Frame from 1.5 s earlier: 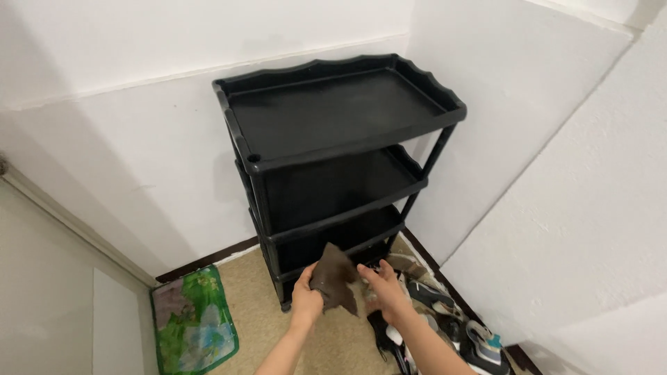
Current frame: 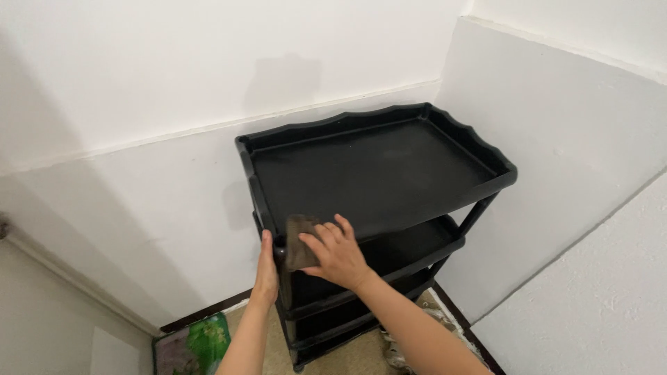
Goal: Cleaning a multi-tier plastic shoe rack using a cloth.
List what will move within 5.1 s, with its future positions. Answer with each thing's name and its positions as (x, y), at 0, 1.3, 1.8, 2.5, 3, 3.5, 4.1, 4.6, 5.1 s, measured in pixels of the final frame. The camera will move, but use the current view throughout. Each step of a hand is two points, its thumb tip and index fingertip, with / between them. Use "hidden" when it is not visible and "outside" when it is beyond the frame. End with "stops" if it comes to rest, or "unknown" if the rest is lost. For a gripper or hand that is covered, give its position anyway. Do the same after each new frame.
brown cleaning cloth: (303, 242) (491, 173) (454, 187) (324, 233) (343, 292) (283, 267) (290, 301) (330, 335) (428, 298)
left hand: (264, 233)/(282, 228) (245, 248)/(258, 242) (250, 239)/(255, 234) (280, 224)/(262, 219) (279, 228)/(249, 209) (278, 227)/(254, 208) stops
right hand: (301, 270)/(302, 234) (497, 181)/(502, 170) (466, 180)/(455, 188) (336, 248)/(325, 228) (351, 279)/(350, 273) (264, 264)/(284, 236) (284, 309)/(300, 293) (350, 301)/(349, 301) (458, 293)/(433, 278)

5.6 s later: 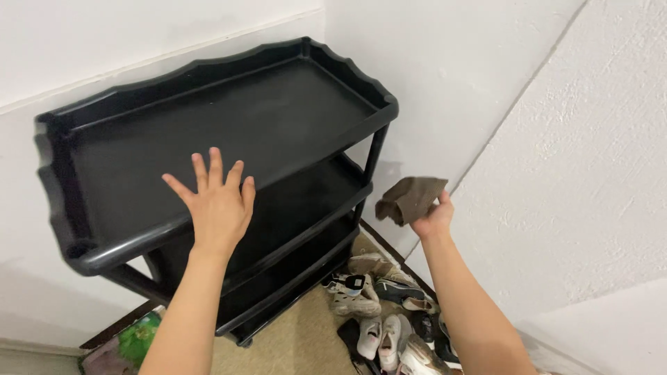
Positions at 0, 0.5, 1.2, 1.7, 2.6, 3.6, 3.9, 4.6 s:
brown cleaning cloth: (411, 199) (401, 173) (373, 149) (372, 172) (366, 127) (240, 291) (232, 276) (206, 254)
left hand: (250, 181)/(237, 163) (301, 162)/(290, 149) (296, 156)/(288, 156) (299, 154)/(292, 153) (289, 160)/(288, 155) (211, 283)/(210, 265) (174, 307)/(177, 298) (197, 284)/(185, 273)
right hand: (441, 190)/(420, 182) (415, 162)/(411, 157) (377, 127)/(393, 114) (371, 173)/(373, 167) (364, 130)/(373, 116) (255, 252)/(251, 250) (237, 256)/(239, 247) (210, 275)/(200, 267)

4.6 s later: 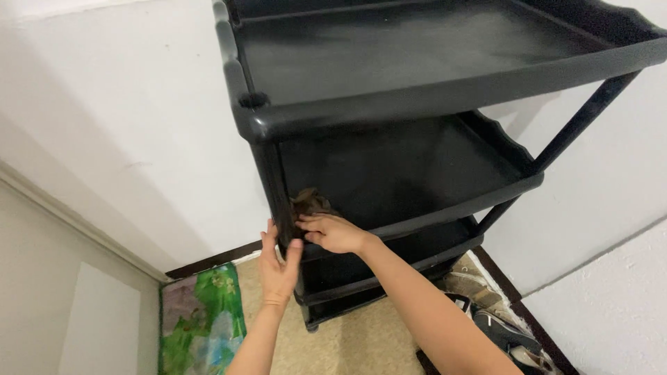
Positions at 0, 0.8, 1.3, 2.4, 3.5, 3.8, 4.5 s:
brown cleaning cloth: (308, 207) (306, 182) (299, 147) (439, 136) (444, 189) (393, 204) (329, 214)
left hand: (295, 240)/(283, 222) (304, 229)/(288, 220) (307, 229)/(296, 218) (300, 235)/(295, 231) (294, 231)/(286, 228) (295, 229)/(284, 225) (296, 236)/(287, 229)
right hand: (308, 234)/(297, 221) (294, 206)/(290, 200) (278, 174)/(268, 158) (435, 128)/(449, 119) (437, 175)/(467, 161) (386, 196)/(408, 179) (330, 237)/(324, 205)

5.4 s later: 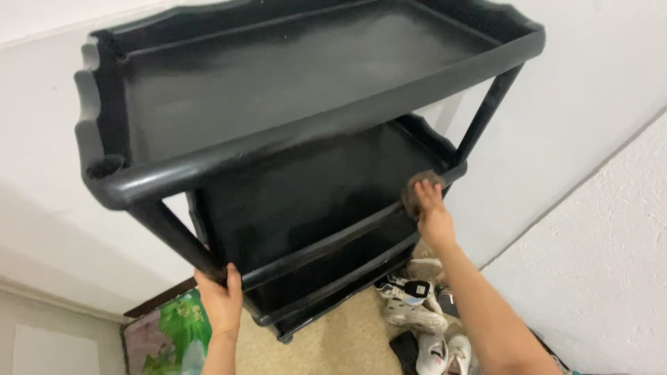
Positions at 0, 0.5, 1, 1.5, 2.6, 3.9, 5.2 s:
brown cleaning cloth: (420, 192) (414, 212) (322, 223) (290, 226) (281, 216) (402, 246) (396, 301)
left hand: (233, 269)/(205, 255) (264, 297)/(222, 280) (300, 291)/(283, 265) (283, 265)/(274, 262) (292, 264)/(277, 257) (363, 246)/(352, 249) (389, 285)/(365, 244)
right hand: (426, 213)/(415, 184) (421, 210)/(430, 201) (332, 225)/(333, 212) (280, 237)/(291, 229) (284, 232)/(272, 217) (446, 212)/(402, 222) (442, 262)/(412, 247)

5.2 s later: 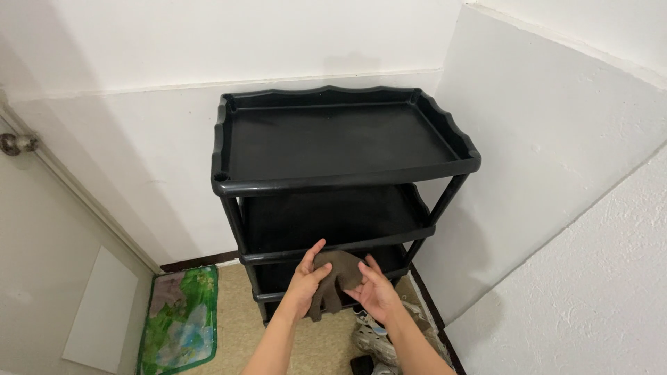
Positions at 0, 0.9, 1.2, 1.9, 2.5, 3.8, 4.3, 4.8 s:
brown cleaning cloth: (333, 277) (331, 300) (355, 253) (358, 213) (368, 203) (269, 232) (349, 226) (368, 232)
left hand: (329, 262)/(325, 240) (320, 276)/(304, 244) (311, 279)/(303, 256) (312, 266)/(305, 243) (312, 243)/(309, 235) (315, 258)/(305, 250) (318, 252)/(302, 251) (320, 253)/(305, 250)
right hand: (365, 263)/(359, 255) (335, 285)/(335, 279) (366, 247)/(367, 244) (353, 218)/(365, 209) (357, 208)/(370, 197) (260, 235)/(269, 246) (349, 223)/(363, 238) (387, 216)/(389, 234)

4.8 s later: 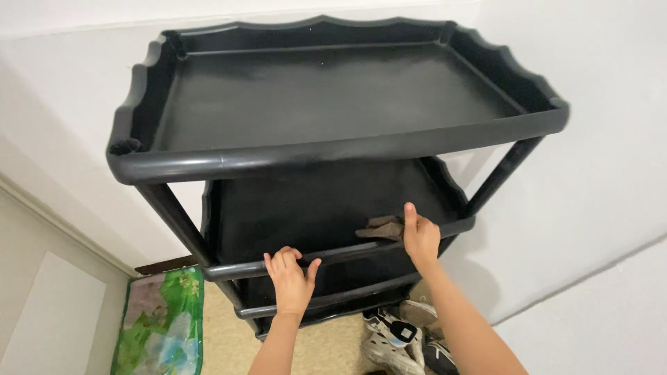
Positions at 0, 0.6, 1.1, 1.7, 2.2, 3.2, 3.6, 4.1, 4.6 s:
brown cleaning cloth: (382, 228) (391, 303) (404, 331) outside outside outside outside (288, 371) (269, 337)
left hand: (319, 260)/(298, 255) (373, 319)/(360, 255) (396, 322)/(376, 326) (409, 373)/(388, 342) (376, 350)/(354, 339) (345, 343)/(338, 345) (324, 338)/(334, 347) (251, 333)/(245, 321) (238, 288)/(219, 259)
right hand: (409, 206)/(411, 230) (418, 234)/(400, 264) (449, 265)/(404, 283) (411, 312)/(372, 324) (393, 348)/(380, 336) outside/(373, 336) (355, 371)/(353, 335) (296, 349)/(304, 331) (290, 326)/(282, 311)

